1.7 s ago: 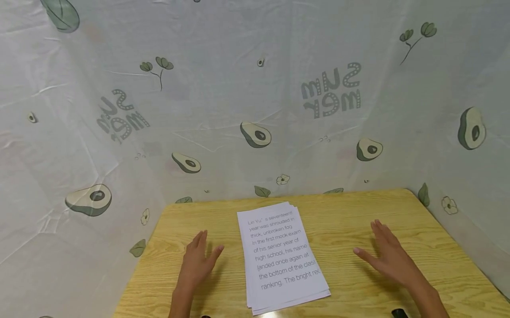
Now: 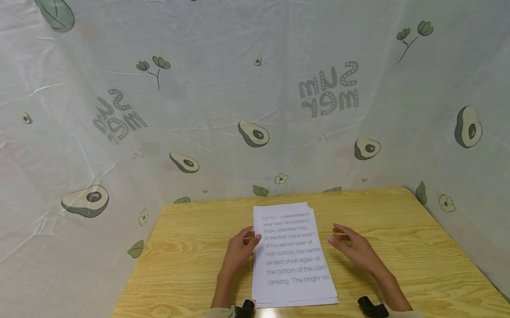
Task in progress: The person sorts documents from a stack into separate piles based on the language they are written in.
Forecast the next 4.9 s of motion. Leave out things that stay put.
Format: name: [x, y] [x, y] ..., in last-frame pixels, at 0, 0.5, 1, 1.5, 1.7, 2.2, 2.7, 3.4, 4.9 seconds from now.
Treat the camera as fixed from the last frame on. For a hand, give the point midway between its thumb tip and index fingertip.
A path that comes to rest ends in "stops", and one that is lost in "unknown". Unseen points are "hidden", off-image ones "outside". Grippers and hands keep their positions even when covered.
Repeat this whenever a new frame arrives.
white sheet with English text: [289, 252] [292, 251] [292, 251] [293, 248] [293, 247] [293, 246] [291, 240] [292, 241] [339, 242]
left hand: [262, 231] [264, 235] [265, 249] [266, 247] [267, 244] [270, 238] [263, 237] [264, 239] [308, 237]
right hand: [336, 232] [331, 237] [328, 245] [322, 244] [322, 243] [322, 241] [327, 237] [328, 238] [376, 239]

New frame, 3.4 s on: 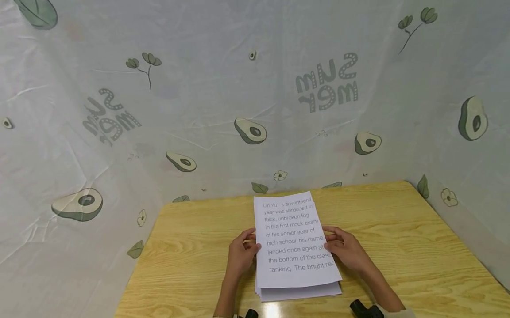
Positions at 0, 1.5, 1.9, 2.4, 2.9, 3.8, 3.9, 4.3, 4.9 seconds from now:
white sheet with English text: [292, 239] [339, 240] [353, 241] [365, 240] [369, 242] [369, 247] stops
left hand: [263, 237] [308, 235] [320, 235] [330, 235] [334, 236] [318, 230] [312, 230] [283, 230] [258, 232]
right hand: [328, 236] [377, 236] [390, 237] [401, 237] [404, 239] [407, 235] [400, 234] [366, 231] [335, 232]

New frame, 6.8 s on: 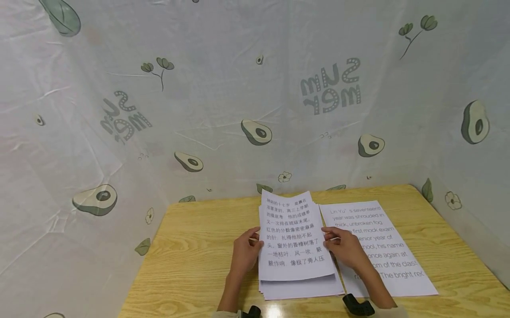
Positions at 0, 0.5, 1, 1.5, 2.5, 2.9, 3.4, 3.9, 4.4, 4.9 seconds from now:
white sheet with Chinese text: [292, 236] [291, 232] [285, 232] [264, 236] [229, 244] [225, 245] [224, 246] [229, 246] stops
left hand: [266, 235] [263, 234] [257, 235] [237, 239] [204, 246] [200, 247] [200, 247] [197, 246] [217, 239] [247, 235]
right hand: [327, 237] [328, 235] [321, 236] [299, 240] [262, 245] [258, 247] [258, 248] [260, 248] [280, 243] [310, 236]

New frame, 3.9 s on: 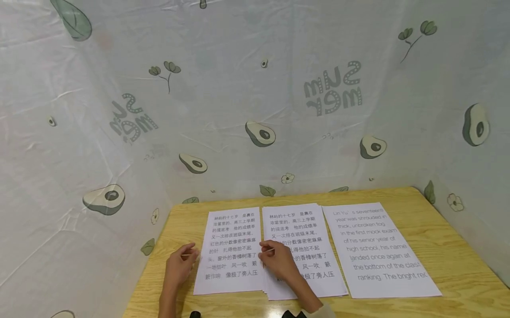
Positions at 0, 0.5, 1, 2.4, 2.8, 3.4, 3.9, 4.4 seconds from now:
left hand: [201, 248] [221, 241] [251, 237] [271, 243] [273, 242] stops
right hand: [264, 250] [284, 245] [314, 238] [333, 243] [332, 242] [332, 242] [331, 240] [331, 237]

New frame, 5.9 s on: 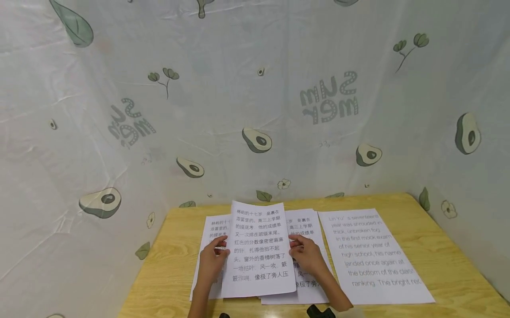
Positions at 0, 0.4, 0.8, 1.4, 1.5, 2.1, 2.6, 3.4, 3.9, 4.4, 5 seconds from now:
white sheet with Chinese text: [259, 248] [242, 250] [227, 253] [221, 254] [221, 254] [227, 245] stops
left hand: [233, 244] [219, 245] [206, 251] [200, 252] [200, 252] [198, 248] [224, 243] [259, 239] [261, 238] [261, 240] [266, 245]
right hand: [294, 243] [278, 243] [264, 245] [259, 248] [259, 247] [264, 245] [282, 242] [318, 241] [331, 242] [330, 244] [328, 246]

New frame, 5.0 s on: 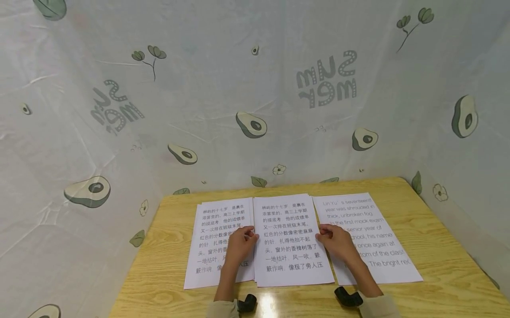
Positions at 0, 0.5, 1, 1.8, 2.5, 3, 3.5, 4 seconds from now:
white sheet with Chinese text: [288, 238] [288, 239] [289, 239] [289, 234] [288, 233] [269, 234] [250, 237] [232, 241]
left hand: [262, 231] [263, 234] [264, 232] [263, 229] [260, 228] [243, 230] [224, 232] [207, 237]
right hand: [323, 231] [322, 232] [321, 231] [322, 227] [321, 227] [304, 226] [283, 227] [267, 232]

